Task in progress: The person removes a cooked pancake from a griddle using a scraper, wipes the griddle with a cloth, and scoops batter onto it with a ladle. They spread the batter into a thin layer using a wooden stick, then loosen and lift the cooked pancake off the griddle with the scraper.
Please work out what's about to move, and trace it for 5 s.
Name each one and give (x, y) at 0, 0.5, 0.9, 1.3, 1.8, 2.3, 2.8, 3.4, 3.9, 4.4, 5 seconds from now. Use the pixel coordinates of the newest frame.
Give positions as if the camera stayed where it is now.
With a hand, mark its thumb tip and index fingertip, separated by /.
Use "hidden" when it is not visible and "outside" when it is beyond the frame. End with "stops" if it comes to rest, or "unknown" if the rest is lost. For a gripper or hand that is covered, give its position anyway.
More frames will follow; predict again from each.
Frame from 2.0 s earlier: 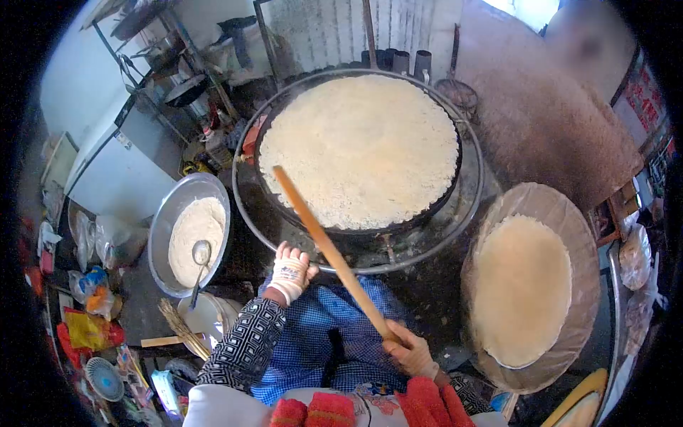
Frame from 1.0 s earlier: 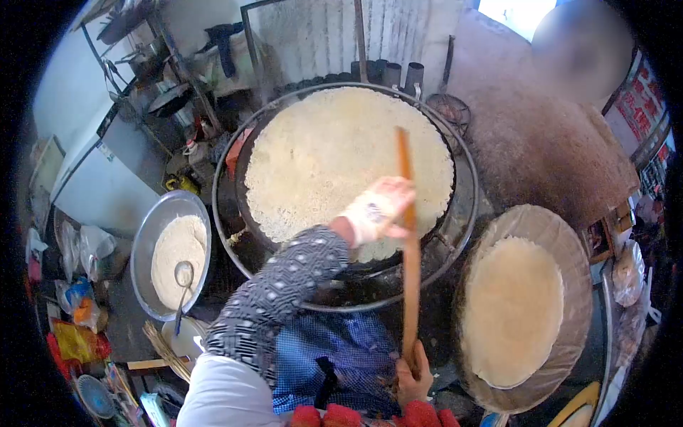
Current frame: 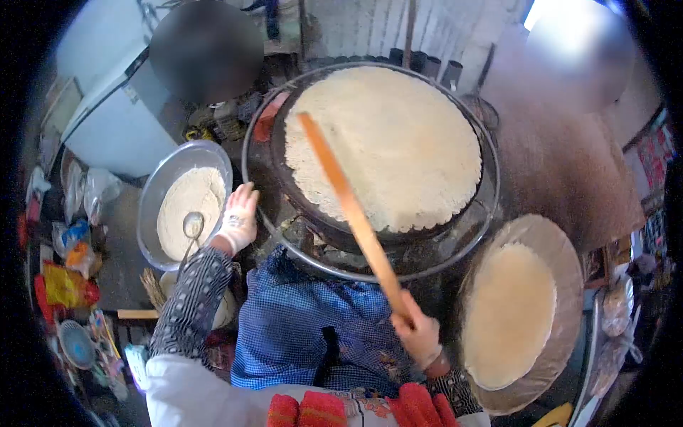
long wooden spreading stick: (354, 217) (363, 211) (214, 342) (207, 347) stops
blue scraper: hidden hidden hidden hidden (472, 421) (441, 384) (360, 275) (340, 243) (323, 245) (331, 244) (331, 238)
left hand: (249, 218)/(256, 192) (306, 259)/(303, 261) (327, 356)/(334, 344) (304, 342)/(311, 337) (335, 359)/(339, 353) (334, 370)/(339, 364) (308, 371)/(310, 360) (225, 181)/(235, 158) (319, 268)/(308, 273) (313, 321)/(304, 283) (306, 308)/(295, 277)
right hand: (394, 319)/(404, 296) (396, 302)/(403, 279) (283, 381)/(267, 353) (331, 361)/(346, 339) (455, 425)/outside outside (384, 282)/(372, 269) (355, 243)/(357, 243) (339, 237)/(340, 239) (352, 235)/(352, 233) (358, 234)/(357, 234)

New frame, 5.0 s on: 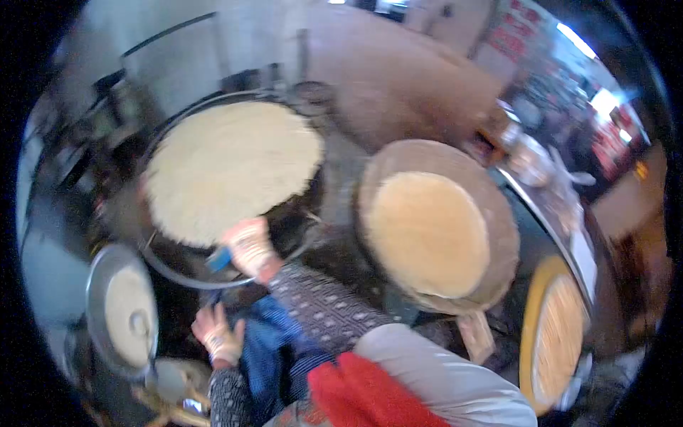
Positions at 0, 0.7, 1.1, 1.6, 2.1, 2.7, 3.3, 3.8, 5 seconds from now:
blue scraper: (221, 257) (223, 246) (227, 240) (224, 247) (204, 258) (194, 247) (191, 235) (186, 231) (177, 218)
left hand: (243, 325)/(218, 305) (232, 320)/(209, 301) (213, 309)/(176, 295) (148, 280)/(138, 256) (247, 290)/(238, 282) (170, 284)/(162, 270) (318, 337)/(315, 322) (234, 344)/(230, 330) (219, 314)/(211, 299)
right hand: (237, 242)/(237, 243) (235, 231)/(236, 228) (238, 225)/(237, 223) (241, 238)/(231, 236) (224, 251)/(229, 251) (213, 248)/(215, 244) (206, 233)/(204, 226) (201, 228)/(201, 223) (195, 214)/(194, 208)

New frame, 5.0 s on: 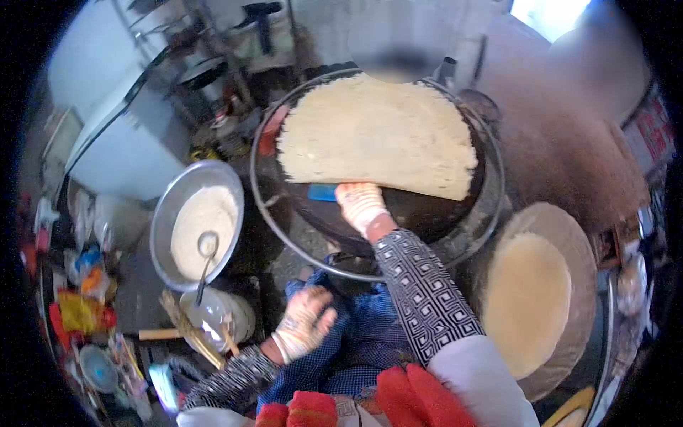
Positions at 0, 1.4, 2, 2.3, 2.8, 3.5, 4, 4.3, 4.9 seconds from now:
blue scraper: (324, 192) (340, 177) (346, 166) (382, 165) (472, 218) (472, 310) (410, 247) (426, 247) (357, 167)
large thin pancake with ragged edges: (377, 136) (414, 149) (419, 153) (425, 145) (382, 159) (382, 159) (382, 159) (387, 156) (406, 125)
round rotating griddle with metal ring: (377, 163) (377, 163) (377, 163) (377, 163) (377, 163) (390, 173) stops
left hand: (332, 315)/(330, 297) (385, 347)/(381, 339) (385, 354)/(383, 345) (380, 356)/(376, 348) (365, 344)/(365, 335) (353, 284)/(341, 275) (379, 266)/(363, 221) (368, 222)/(368, 217) (373, 127)/(377, 120)
right hand: (347, 199)/(346, 190) (358, 187)/(359, 178) (361, 176)/(365, 166) (392, 180)/(396, 169) (475, 232)/(478, 234) (468, 327)/(471, 314) (433, 253)/(428, 242) (447, 257)/(441, 246) (368, 174)/(365, 164)

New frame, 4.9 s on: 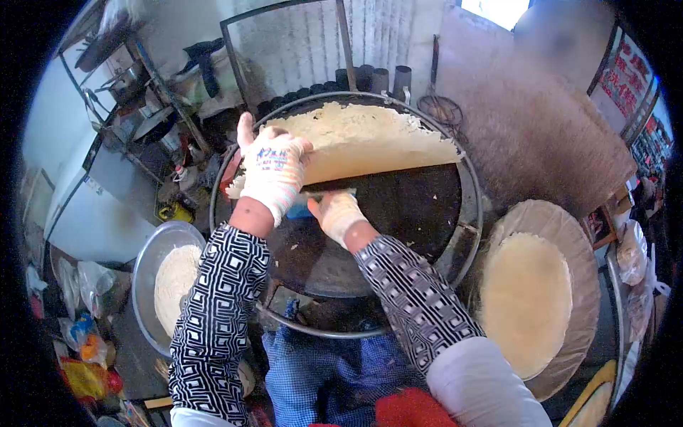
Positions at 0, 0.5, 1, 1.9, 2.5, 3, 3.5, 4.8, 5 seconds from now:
blue scraper: (305, 205) hidden hidden (513, 418) stops
large thin pancake with ragged edges: (352, 144) (336, 175) (426, 223) (387, 212) (355, 199) (502, 257) (538, 291) (522, 307) (522, 307)
round rotating griddle with metal ring: (347, 203) (347, 203) (369, 207) (346, 199) (346, 199) (337, 194) (346, 197) (351, 191) (351, 191)
left hand: (300, 160)/(304, 151) (305, 246)/(318, 227) (431, 369)/(429, 353) (333, 251)/(314, 220) (340, 255)/(313, 228) (322, 336)/(307, 320) (317, 332)/(304, 322) outside outside
right hand: (319, 210)/(315, 199) (409, 175)/(410, 165) outside (483, 423)/(500, 417) (441, 255)/(427, 255) (600, 233)/(603, 233) (548, 313)/(549, 308) unknown

